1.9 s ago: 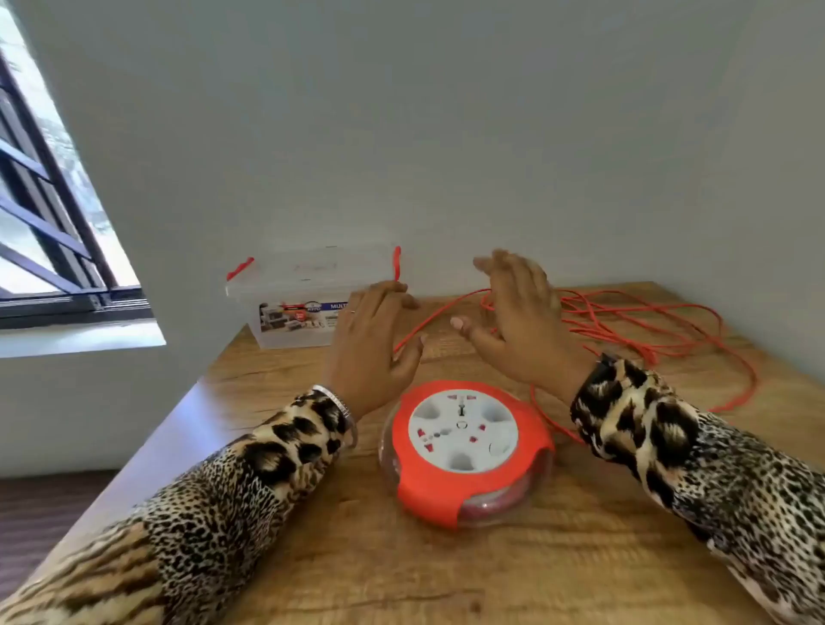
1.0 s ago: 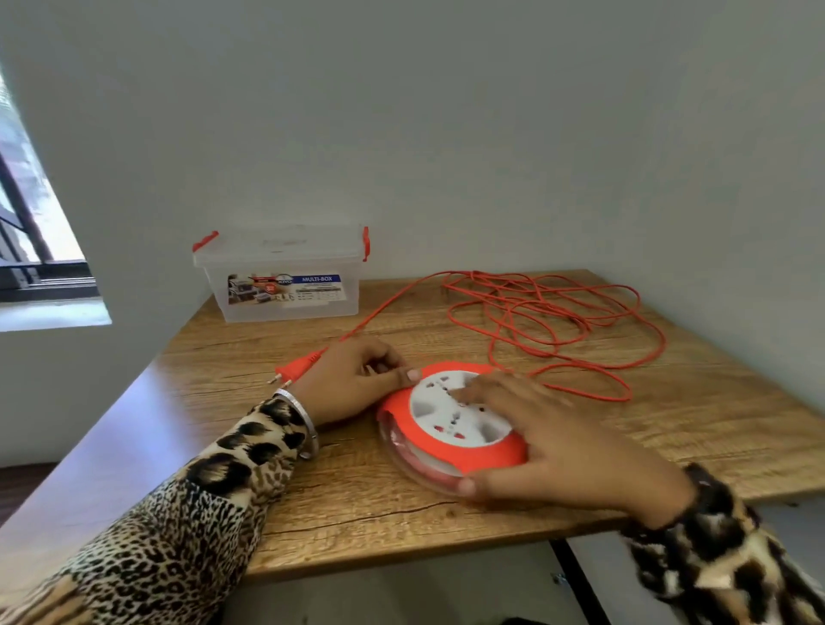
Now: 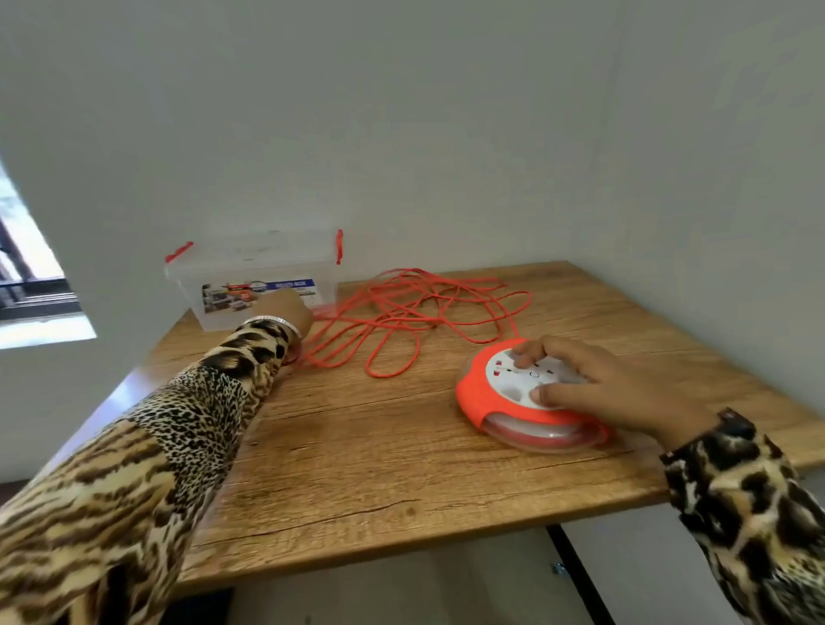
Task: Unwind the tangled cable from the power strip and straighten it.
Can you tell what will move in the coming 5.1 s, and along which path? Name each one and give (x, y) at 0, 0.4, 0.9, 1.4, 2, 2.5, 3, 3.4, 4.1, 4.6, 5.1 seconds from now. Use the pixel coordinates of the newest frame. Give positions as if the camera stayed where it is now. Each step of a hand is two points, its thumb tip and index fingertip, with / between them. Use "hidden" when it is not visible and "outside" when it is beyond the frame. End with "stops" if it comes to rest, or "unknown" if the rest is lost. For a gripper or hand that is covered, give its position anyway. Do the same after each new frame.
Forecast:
round orange power strip reel: (528, 397) (494, 371) (488, 373) (537, 367) (534, 369) (496, 368) (485, 364) (490, 351) (447, 292) (450, 292) (441, 286)
orange cable with plug: (400, 313) (423, 317) (362, 326) (416, 322) (350, 324) (371, 357) (248, 376) (253, 369) stops
left hand: (293, 322)/(286, 323) (411, 315)/(414, 293) (303, 380)/(296, 369) (417, 314)/(405, 293) (457, 348)/(431, 338) (364, 444)/(337, 410) (367, 382)/(361, 359) (462, 344)/(447, 361) (421, 310)/(411, 298) (424, 315)/(414, 294) (418, 313)/(410, 291)
right hand: (525, 394)/(508, 362) (495, 364)/(472, 347) (467, 372)/(466, 363) (517, 334)/(531, 340) (521, 335)/(524, 336) (478, 343)/(481, 345) (477, 324)/(485, 327) (478, 310)/(492, 303) (440, 304)/(457, 269) (429, 309)/(441, 257) (441, 298)/(425, 306)

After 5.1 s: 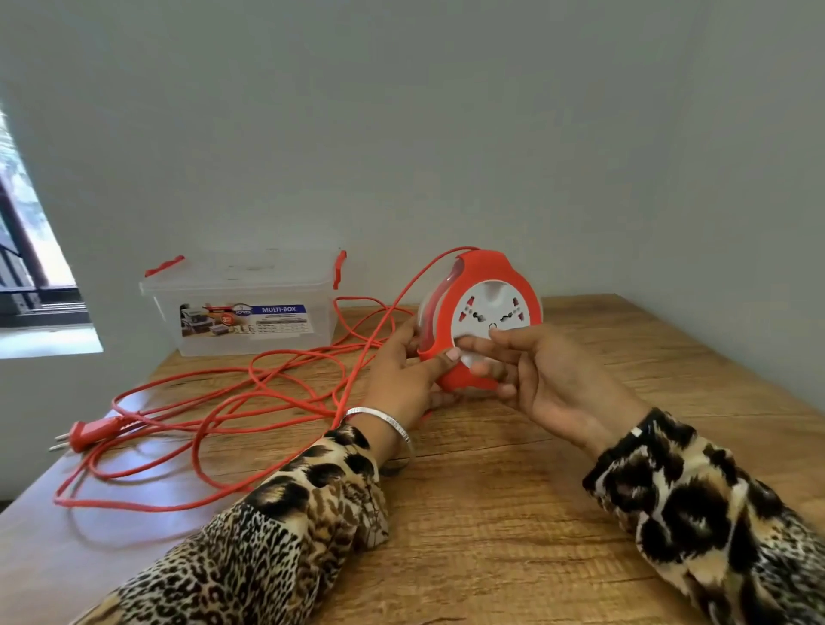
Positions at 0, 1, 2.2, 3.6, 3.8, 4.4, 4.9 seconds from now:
round orange power strip reel: (481, 318) (487, 345) (473, 331) (497, 326) (494, 328) (491, 340) (515, 333)
left hand: (457, 351)/(447, 323) (460, 349)/(445, 343) (433, 337)/(437, 317) (470, 349)/(453, 320) (457, 347)/(445, 317) (453, 348)/(453, 317) (499, 370)/(471, 338)
right hand: (487, 334)/(466, 342) (534, 386)/(477, 368) (515, 347)/(488, 329) (494, 338)/(486, 347) (518, 348)/(523, 340) (527, 377)/(473, 342) (502, 347)/(518, 293)

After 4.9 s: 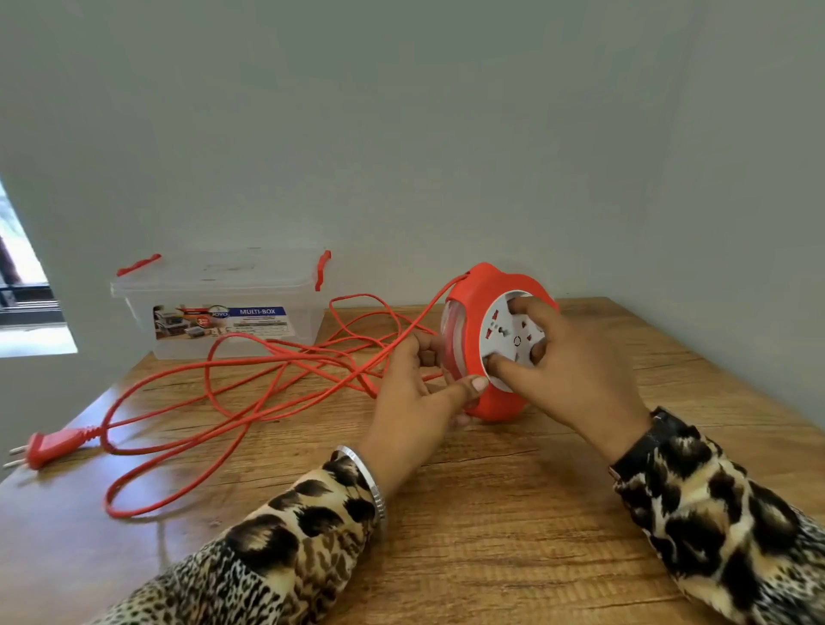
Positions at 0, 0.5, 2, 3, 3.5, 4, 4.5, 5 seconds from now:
round orange power strip reel: (500, 340) (534, 329) (468, 332) (477, 332) (467, 332) (507, 358) (533, 390) (567, 413)
orange cable with plug: (277, 393) (272, 377) (263, 402) (263, 402) (263, 402) (263, 402) (305, 382) (349, 370)
left hand: (483, 379)/(455, 345) (396, 419)/(351, 411) (436, 358)/(423, 331) (452, 356)/(440, 316) (444, 355)/(425, 322) (487, 388)/(471, 372) (435, 378)/(425, 368) (371, 386)/(370, 388)
right hand: (486, 355)/(504, 297) (521, 339)/(541, 287) (501, 345)/(498, 337) (456, 348)/(489, 291) (463, 354)/(491, 324) (497, 334)/(526, 338) (519, 361)/(550, 371) (458, 379)/(430, 355)

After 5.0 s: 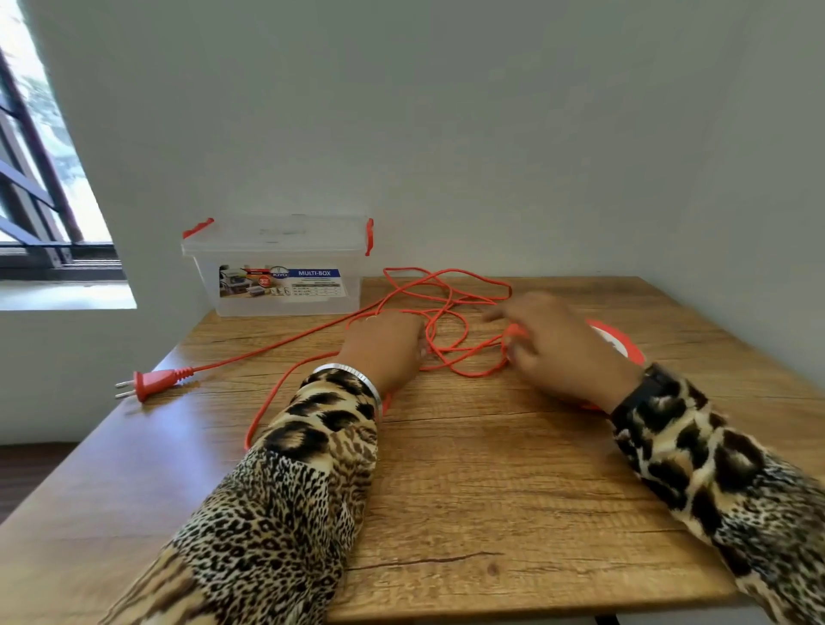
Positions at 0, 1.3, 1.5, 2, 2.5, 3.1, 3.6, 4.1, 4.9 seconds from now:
orange cable with plug: (425, 325) (392, 319) (357, 323) (347, 306) (378, 313) (427, 282) (410, 298) (360, 330) (348, 306)
left hand: (424, 347)/(422, 348) (382, 349)/(373, 350) (337, 332)/(344, 334) (330, 312)/(350, 307) (313, 312)/(331, 314) (462, 212)/(458, 227) (386, 173)/(383, 166) (315, 179)/(318, 179) (380, 226)/(381, 239)
right hand: (507, 343)/(480, 321) (474, 311)/(495, 320) (458, 341)/(443, 292) (350, 331)/(351, 333) (408, 257)/(430, 278) (519, 111)/(502, 134) (464, 127)/(449, 115) (371, 303)/(371, 299) (518, 150)/(517, 154)

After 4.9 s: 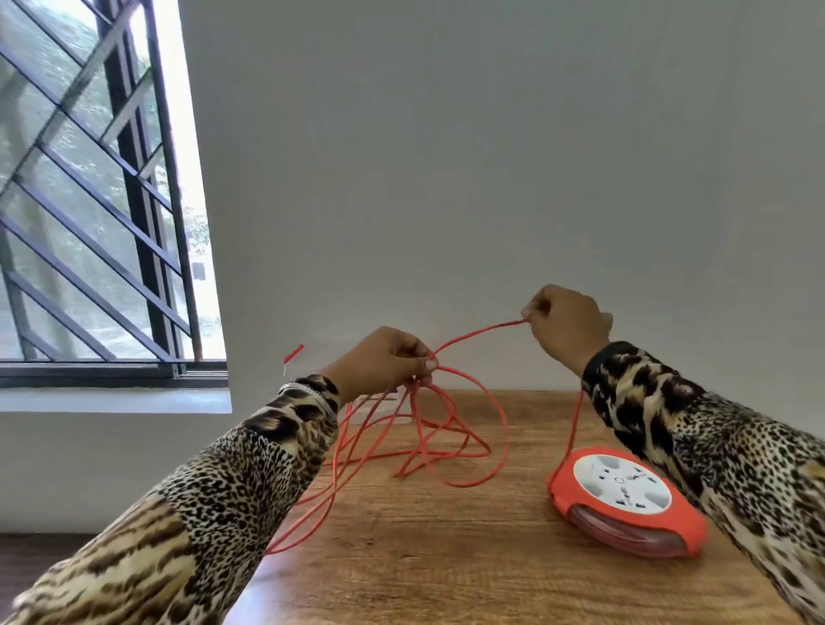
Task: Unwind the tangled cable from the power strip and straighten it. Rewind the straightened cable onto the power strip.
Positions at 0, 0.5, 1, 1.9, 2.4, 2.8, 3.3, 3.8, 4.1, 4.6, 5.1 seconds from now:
round orange power strip reel: (625, 501) (625, 501) (625, 501) (625, 501) (625, 501) (625, 501) (629, 496) (553, 421) (546, 418) (566, 421) (556, 421)
orange cable with plug: (412, 425) (406, 439) (404, 466) (339, 465) (390, 461) (352, 458) (344, 478) stops
left hand: (432, 364)/(432, 372) (414, 382)/(405, 380) (399, 333)/(396, 329) (298, 392)/(306, 388) (384, 351)/(391, 338) (508, 457)/(506, 469) (597, 486)/(579, 486) (538, 440)/(514, 415) (536, 432)/(519, 403) (550, 439)/(526, 393) (537, 432)/(519, 397)
right hand: (529, 309)/(529, 310) (431, 344)/(433, 341) (490, 260)/(485, 272) (523, 312)/(518, 311) (442, 374)/(420, 371) (516, 406)/(503, 404) (601, 433)/(606, 441) (572, 430)/(567, 398) (557, 439)/(542, 395) (550, 424)/(583, 390) (568, 422)/(568, 426)

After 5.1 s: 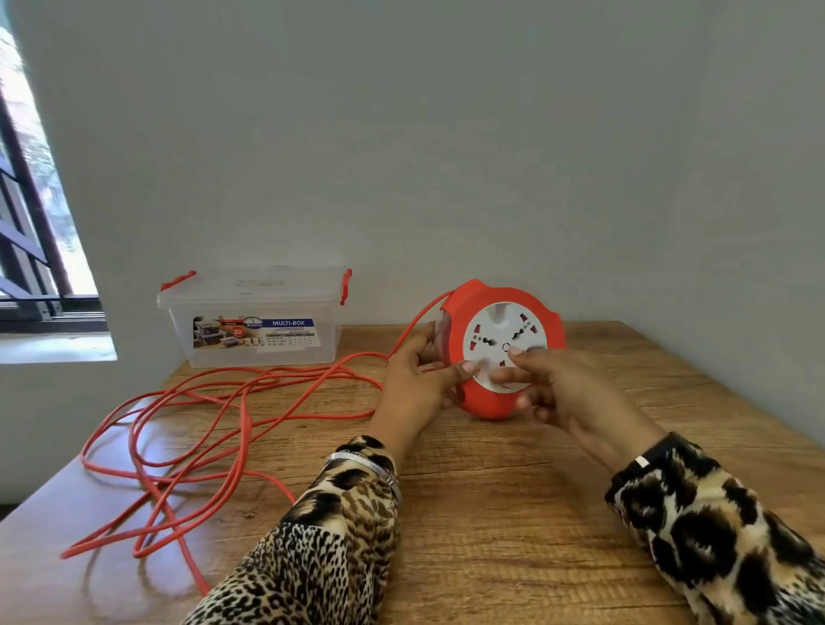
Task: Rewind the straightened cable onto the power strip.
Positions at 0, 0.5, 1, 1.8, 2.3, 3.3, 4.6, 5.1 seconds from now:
round orange power strip reel: (499, 348) (510, 354) (511, 347) (516, 348) (520, 347) (541, 361) (509, 343) (477, 337)
orange cable with plug: (206, 438) (206, 438) (206, 438) (206, 438) (206, 438) (186, 434) (189, 441) (189, 441)
left hand: (478, 365)/(459, 324) (474, 367)/(462, 314) (487, 375)/(470, 321) (486, 374)/(465, 318) (493, 375)/(474, 316) (294, 340)/(293, 339) (475, 386)/(466, 343) (446, 354)/(431, 331)
right hand: (514, 352)/(514, 357) (531, 394)/(481, 370) (493, 366)/(514, 311) (528, 359)/(547, 330) (509, 371)/(504, 311) (554, 374)/(524, 331) (510, 321)/(509, 342) (515, 352)/(525, 358)

